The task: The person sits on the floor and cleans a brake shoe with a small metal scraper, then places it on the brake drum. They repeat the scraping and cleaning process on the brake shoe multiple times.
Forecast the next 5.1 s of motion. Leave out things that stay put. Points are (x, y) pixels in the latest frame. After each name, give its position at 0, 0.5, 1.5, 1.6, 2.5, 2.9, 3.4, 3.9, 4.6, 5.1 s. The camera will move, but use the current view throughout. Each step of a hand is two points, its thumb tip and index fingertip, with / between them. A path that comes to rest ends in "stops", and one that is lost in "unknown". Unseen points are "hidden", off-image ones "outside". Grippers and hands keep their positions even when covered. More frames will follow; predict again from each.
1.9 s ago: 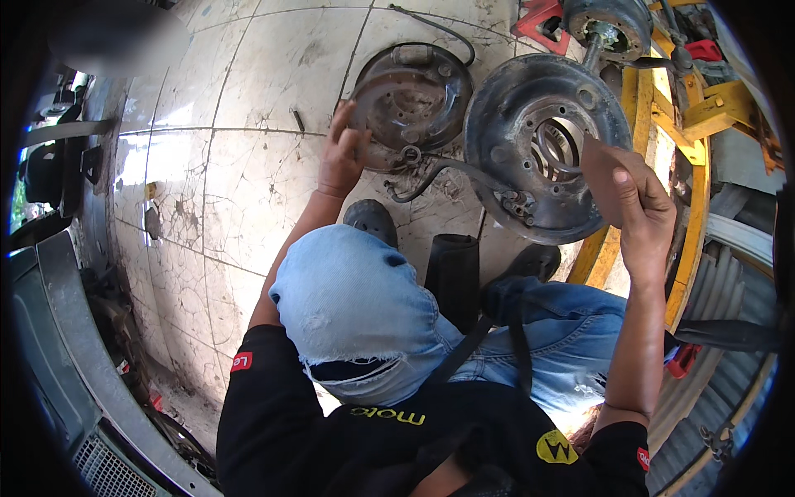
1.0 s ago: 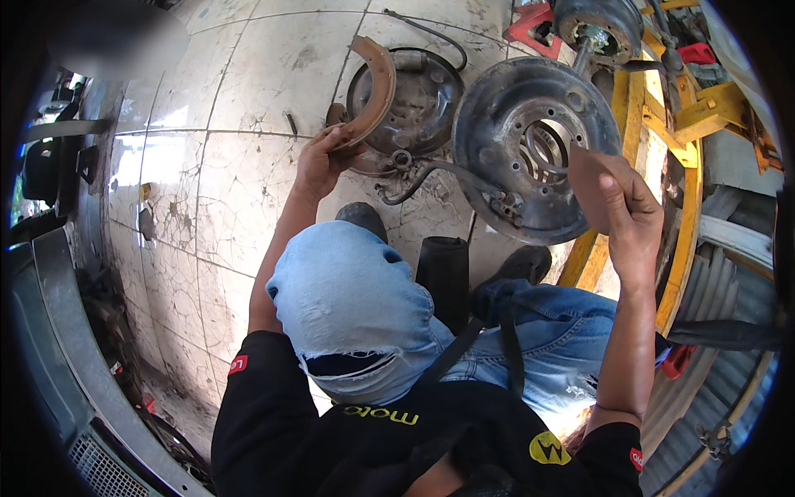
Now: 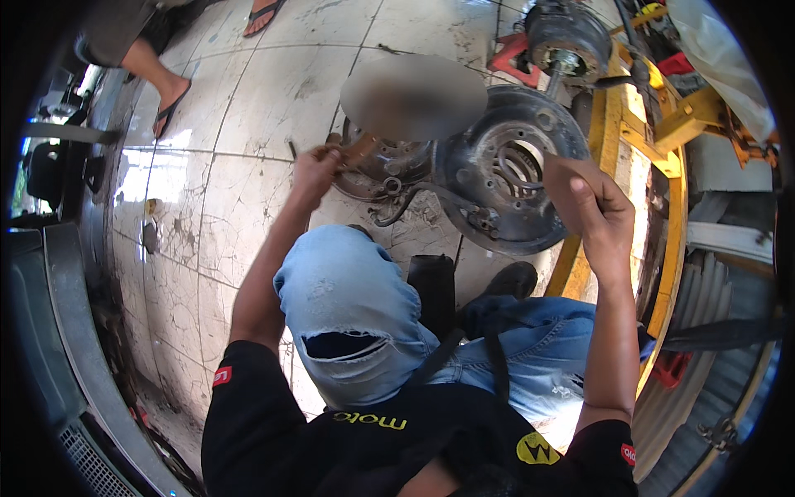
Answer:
rusty curved brake shoe: (373, 134) (538, 137) (526, 189) (522, 190) (514, 188) (527, 178) stops
brown sandpaper sheet: (565, 190) (635, 177) (527, 161) (522, 158) (522, 155) (550, 159) (551, 169) stops
left hand: (337, 149)/(342, 148) (475, 97)/(464, 104) (501, 196)/(488, 172) (500, 199)/(489, 177) (484, 174)/(477, 166) (481, 160)/(479, 158) (496, 170)/(485, 168) (503, 176)/(494, 169) stops
right hand: (576, 181)/(567, 170) (667, 175)/(651, 154) (521, 210)/(518, 162) (518, 210)/(514, 162) (518, 201)/(515, 156) (541, 208)/(545, 156) (541, 207)/(533, 168) (537, 212)/(530, 181) stops

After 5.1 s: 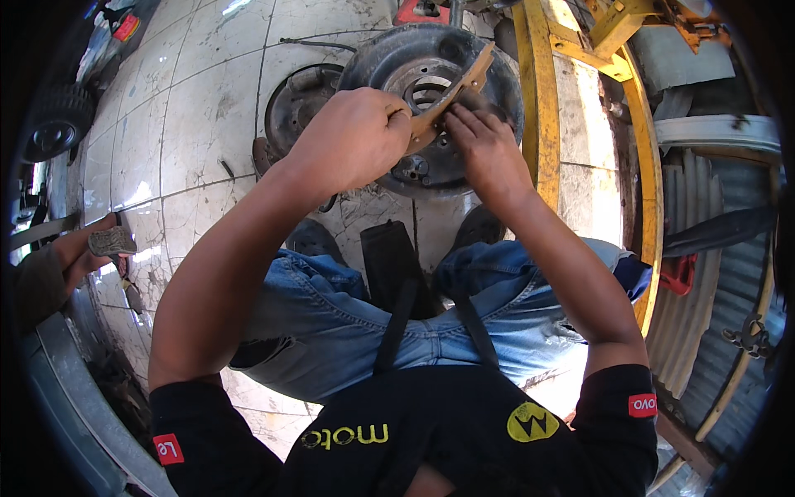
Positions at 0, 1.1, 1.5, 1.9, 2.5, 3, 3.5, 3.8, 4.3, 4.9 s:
brown sandpaper sheet: (471, 104) (464, 105) (460, 106) (457, 106) (455, 113) (451, 115) (472, 137) (466, 141) (465, 155) (471, 140)
right hand: (464, 145)/(449, 118) (486, 127)/(458, 105) (474, 136)/(454, 111) (471, 132)/(452, 112) (470, 137)/(450, 121) (469, 134)/(448, 121) (471, 105)/(467, 111) (461, 103)/(468, 107) (456, 113)/(462, 115) (458, 106)/(463, 109)

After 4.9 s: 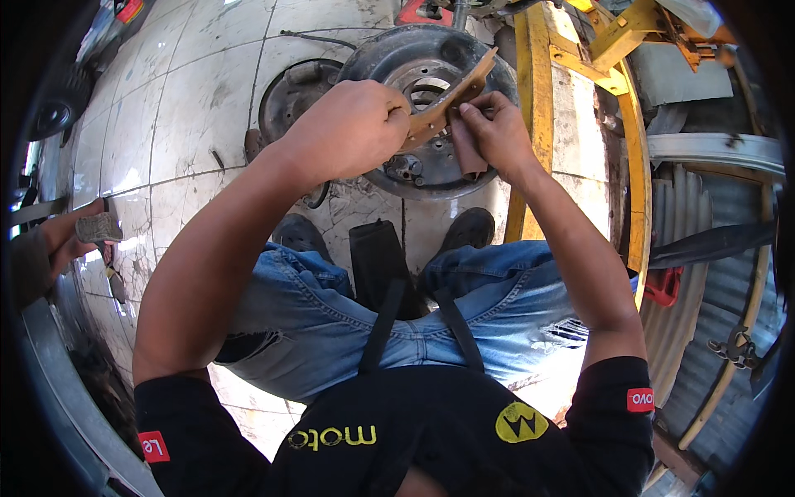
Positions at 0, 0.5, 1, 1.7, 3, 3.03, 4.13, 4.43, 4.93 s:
brown sandpaper sheet: (466, 144) (463, 145) (458, 145) (464, 147) (478, 131) (475, 132) (437, 132) (441, 127) (441, 125)
right hand: (455, 110)/(460, 113) (455, 110)/(459, 111) (450, 109)/(453, 111) (450, 114)/(457, 117) (474, 92)/(467, 101) (472, 97)/(465, 104) (457, 148)/(437, 125) (463, 145)/(443, 116) (462, 146)/(442, 114)

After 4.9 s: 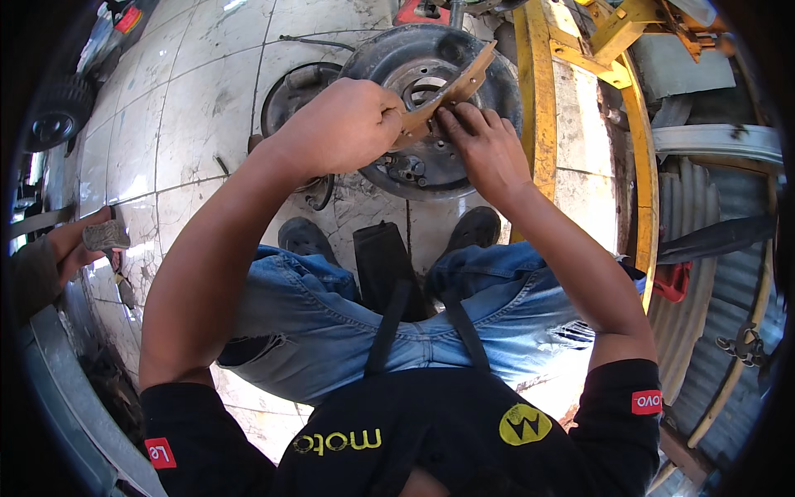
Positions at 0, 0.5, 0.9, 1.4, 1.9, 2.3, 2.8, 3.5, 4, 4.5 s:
brown sandpaper sheet: (440, 124) (438, 123) (433, 128) (434, 127) (438, 128) (472, 111) (433, 129) (440, 120) stops
left hand: (391, 116)/(387, 118) (385, 116)/(383, 117) (385, 119)/(378, 123) (387, 121)/(379, 125) (388, 120)/(381, 126) (388, 119)/(381, 127) (387, 133)/(390, 124) (391, 125)/(403, 114) stops
right hand: (462, 144)/(441, 112) (462, 141)/(439, 110) (460, 144)/(439, 112) (463, 143)/(440, 114) (464, 142)/(443, 113) (493, 131)/(472, 98) (465, 151)/(441, 114) (465, 144)/(449, 109) stops

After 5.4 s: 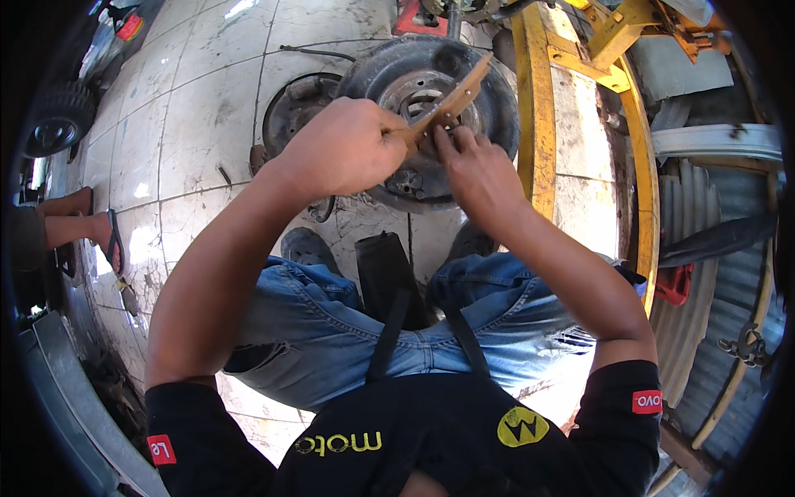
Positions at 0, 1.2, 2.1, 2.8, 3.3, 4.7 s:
brown sandpaper sheet: (434, 139) (470, 122) (435, 136) (443, 125) (442, 126) (436, 141)
left hand: (389, 139)/(404, 128) (397, 139)/(401, 138) (404, 142)/(401, 143) (393, 140)/(407, 132) (404, 144)/(402, 146) (392, 140)/(404, 133)
right hand: (459, 157)/(448, 123) (490, 145)/(475, 115) (460, 153)/(449, 131) (462, 144)/(449, 128) (463, 146)/(449, 128) (468, 148)/(437, 129)

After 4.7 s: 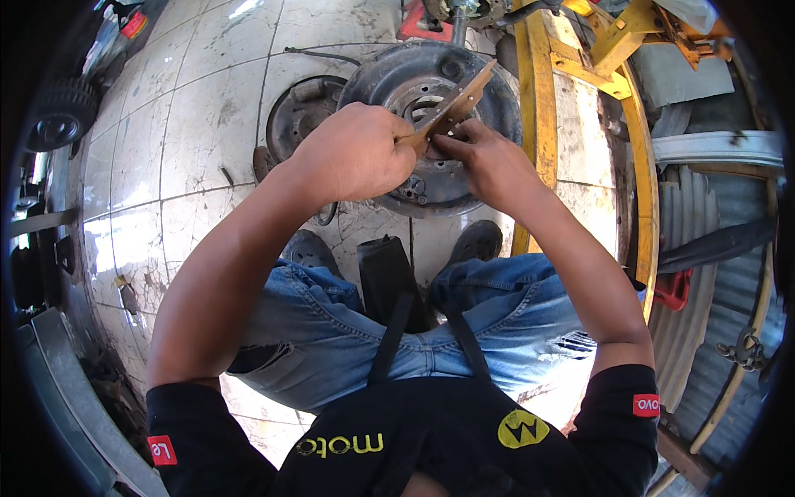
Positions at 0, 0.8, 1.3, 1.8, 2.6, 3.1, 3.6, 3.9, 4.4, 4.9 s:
brown sandpaper sheet: (441, 147) (442, 140) (443, 138) (446, 137) (445, 140) (444, 139) (442, 140) (444, 132) (469, 155) (467, 119)
left hand: (399, 145)/(410, 138) (397, 145)/(410, 138) (397, 146)/(409, 137) (395, 145)/(408, 138) (393, 145)/(407, 138) (392, 145)/(405, 137) (391, 148)/(403, 138) (386, 154)/(399, 139) (390, 164)/(395, 148) (400, 169)/(402, 137)
right hand: (473, 154)/(442, 135) (475, 152)/(446, 132) (476, 150)/(449, 128) (479, 149)/(448, 127) (480, 150)/(445, 130) (476, 149)/(441, 131) (474, 149)/(442, 131) (470, 153)/(443, 127) (498, 168)/(466, 149) (500, 139)/(471, 105)

